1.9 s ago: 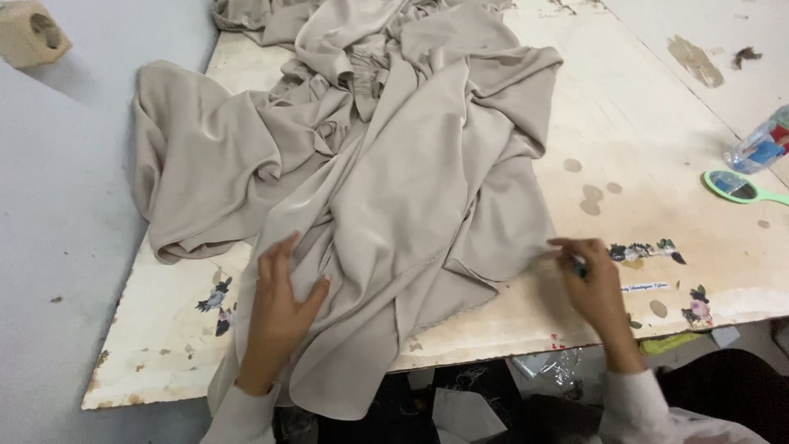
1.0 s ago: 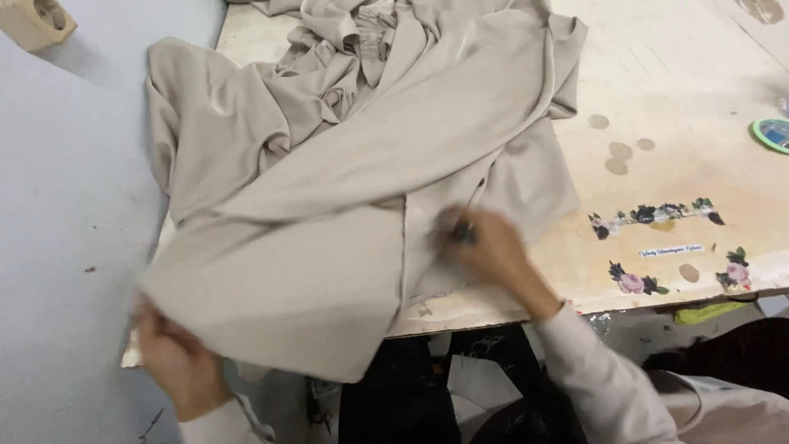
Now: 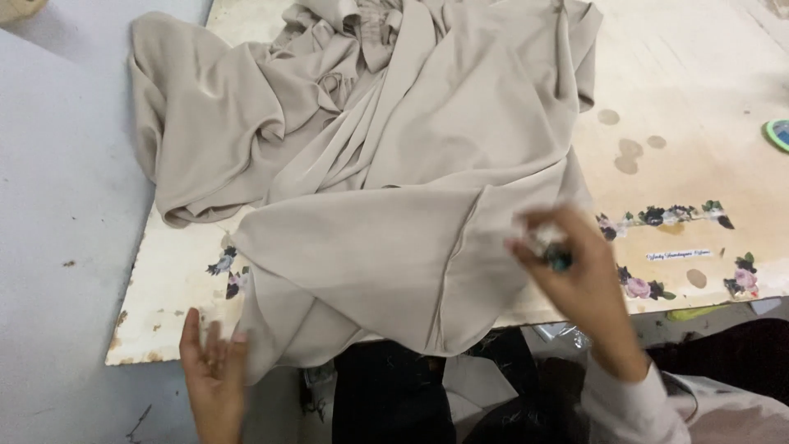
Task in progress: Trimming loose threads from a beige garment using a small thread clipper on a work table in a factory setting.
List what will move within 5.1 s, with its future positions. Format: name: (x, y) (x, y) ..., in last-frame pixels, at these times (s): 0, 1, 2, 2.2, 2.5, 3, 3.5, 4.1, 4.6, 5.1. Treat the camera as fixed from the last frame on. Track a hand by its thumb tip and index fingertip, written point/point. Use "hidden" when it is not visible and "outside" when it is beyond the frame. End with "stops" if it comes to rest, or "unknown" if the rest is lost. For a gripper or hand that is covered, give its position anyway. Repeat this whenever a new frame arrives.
beige garment: (376, 179) (429, 194) (417, 184) (415, 177) (402, 161) (400, 166) (401, 164) (401, 163) (407, 161) (401, 164)
small teal thread clipper: (555, 257) hidden (623, 275) (553, 267) (602, 267) (582, 263) (547, 269) (546, 266) (537, 268) (555, 271)
left hand: (237, 335)/(192, 312) (652, 394)/(638, 374) (361, 213)/(359, 177) (496, 280)/(492, 213) (500, 266)/(469, 242) (496, 269)/(485, 230) (500, 275)/(480, 243) (499, 272)/(485, 240) (500, 271)/(489, 240) (494, 263)/(487, 224)
right hand: (511, 250)/(517, 226) (552, 271)/(546, 269) (576, 280)/(563, 269) (512, 267)/(503, 258) (553, 264)/(549, 254) (563, 269)/(574, 251) (545, 270)/(544, 260) (542, 269)/(549, 257) (539, 269)/(542, 255) (549, 274)/(559, 256)

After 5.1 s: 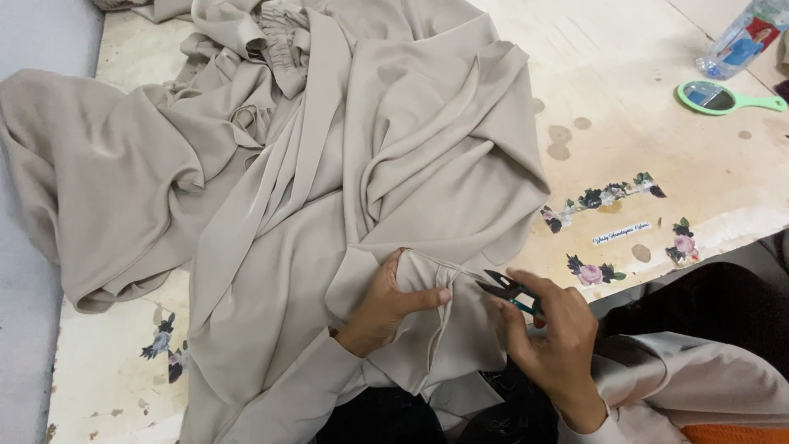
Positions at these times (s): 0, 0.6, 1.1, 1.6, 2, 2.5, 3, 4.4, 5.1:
small teal thread clipper: (510, 292) (485, 288) (515, 338) (549, 331) (526, 341) (518, 347) (510, 341) (480, 309) (466, 309)
left hand: (449, 295)/(436, 251) (446, 297)/(443, 257) (411, 282)/(393, 320) (457, 325)/(402, 274) (434, 300)/(425, 294) (461, 323)/(454, 286) (449, 313)/(435, 321) (429, 311)/(427, 327) (424, 313)/(427, 324)
right hand: (506, 296)/(512, 276) (485, 293)/(492, 278) (516, 300)/(512, 296) (554, 306)/(536, 288) (522, 312)/(510, 309) (508, 316)/(501, 317) (470, 316)/(468, 303) (468, 311)/(480, 303) (455, 310)/(470, 297)

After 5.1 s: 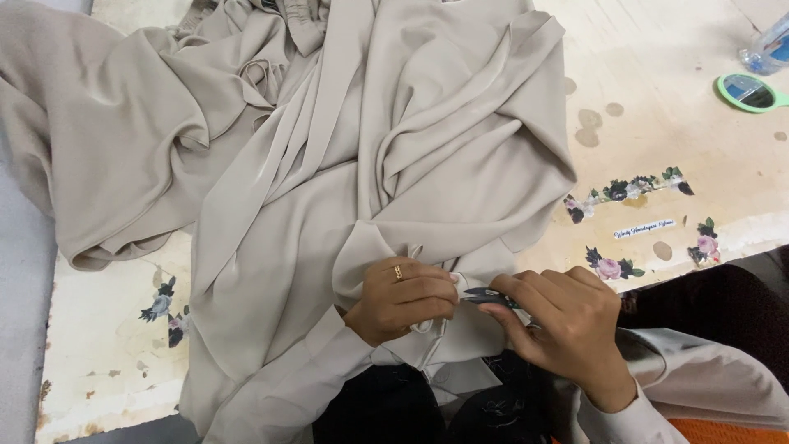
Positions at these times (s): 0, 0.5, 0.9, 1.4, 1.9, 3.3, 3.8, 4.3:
small teal thread clipper: (492, 297) (509, 297) (569, 286) (517, 278) (506, 273) (514, 275) (507, 278) (494, 277)
left hand: (450, 300)/(449, 310) (472, 305)/(449, 297) (475, 297)/(456, 279) (476, 286)/(446, 264) (471, 289)/(448, 262) (465, 289)/(444, 259) (467, 289)/(442, 266) (468, 293)/(445, 269)
right hand: (480, 298)/(496, 285) (482, 315)/(502, 287) (536, 289)/(531, 280) (507, 281)/(517, 265) (511, 277)/(517, 267) (516, 277)/(518, 264) (512, 287)/(517, 266) (505, 286)/(505, 267)

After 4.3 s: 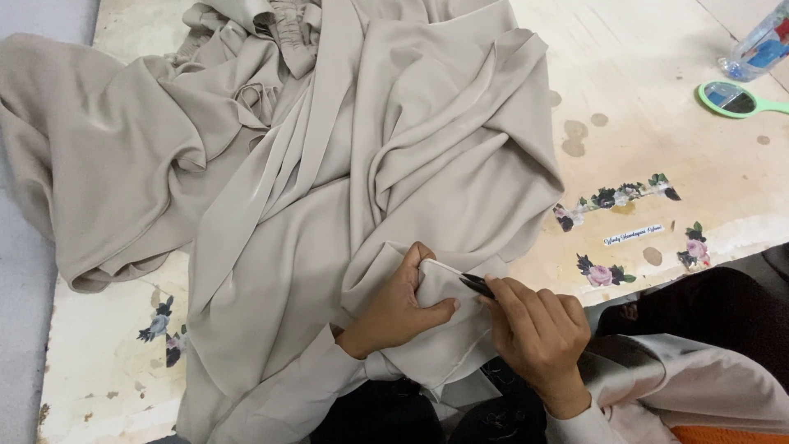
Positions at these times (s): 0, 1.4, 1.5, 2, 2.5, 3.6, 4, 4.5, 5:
small teal thread clipper: (481, 286) (643, 300) (651, 300) (639, 304) (581, 283) (495, 283) (495, 286) (491, 288) (489, 289)
left hand: (457, 303)/(434, 280) (401, 283)/(356, 281) (399, 293)/(379, 288) (432, 283)/(383, 266) (430, 242)/(412, 258) (441, 270)/(425, 274) (441, 272)/(427, 275) (443, 279)/(429, 280) (443, 281)/(429, 280)
right hand: (491, 295)/(491, 277) (625, 284)/(619, 277) (632, 285)/(629, 271) (617, 278)/(616, 269) (571, 283)/(566, 260) (500, 290)/(505, 271) (510, 296)/(505, 278) (493, 299)/(502, 276) (507, 301)/(501, 282)

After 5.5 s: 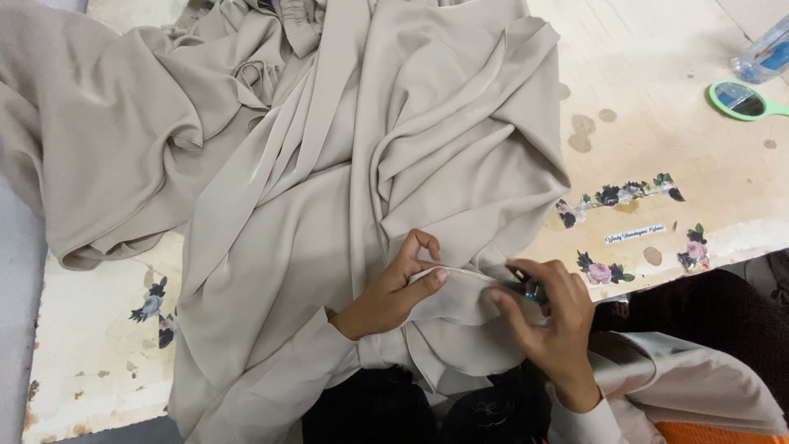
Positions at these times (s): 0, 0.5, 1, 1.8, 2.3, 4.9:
beige garment: (344, 183) (345, 183) (345, 185) (344, 188) (342, 188) (310, 202)
small teal thread clipper: (529, 286) (495, 284) (491, 278) (492, 285) (477, 288) (640, 201)
left hand: (445, 272)/(436, 266) (445, 262)/(442, 238) (445, 266)/(446, 240) (438, 266)/(448, 239) (440, 273)/(457, 243) outside
right hand: (492, 290)/(509, 264) (489, 286)/(498, 269) (494, 287)/(504, 270) (500, 293)/(505, 277) (507, 296)/(488, 286) (578, 168)/(580, 164)

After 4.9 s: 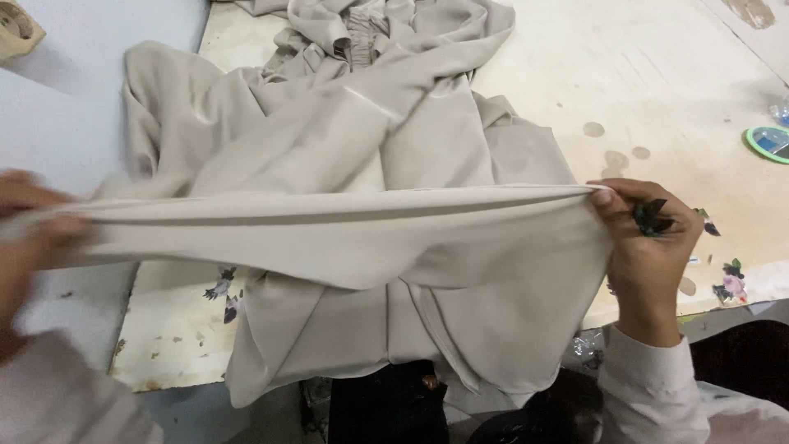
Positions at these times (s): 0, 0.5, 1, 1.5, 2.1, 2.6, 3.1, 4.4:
beige garment: (370, 197) (385, 199) (386, 197) (384, 194) (381, 192) (375, 189) (377, 192) (406, 197)
small teal thread clipper: (651, 217) (768, 267) (524, 310) (705, 289) (547, 306) (672, 274) (657, 301) hidden
left hand: (81, 220)/(76, 219) (334, 250)/(339, 238) (457, 304)/(458, 295) (400, 285)/(399, 286) (478, 304)/(478, 290) (436, 268)/(441, 264) (431, 254)/(439, 246) (181, 94)/(185, 92)
right hand: (596, 187)/(598, 184) (730, 232)/(739, 233) (515, 306)/(496, 277) (648, 260)/(644, 264) (509, 314)/(504, 297) (650, 240)/(667, 219) (595, 288)/(594, 286) outside

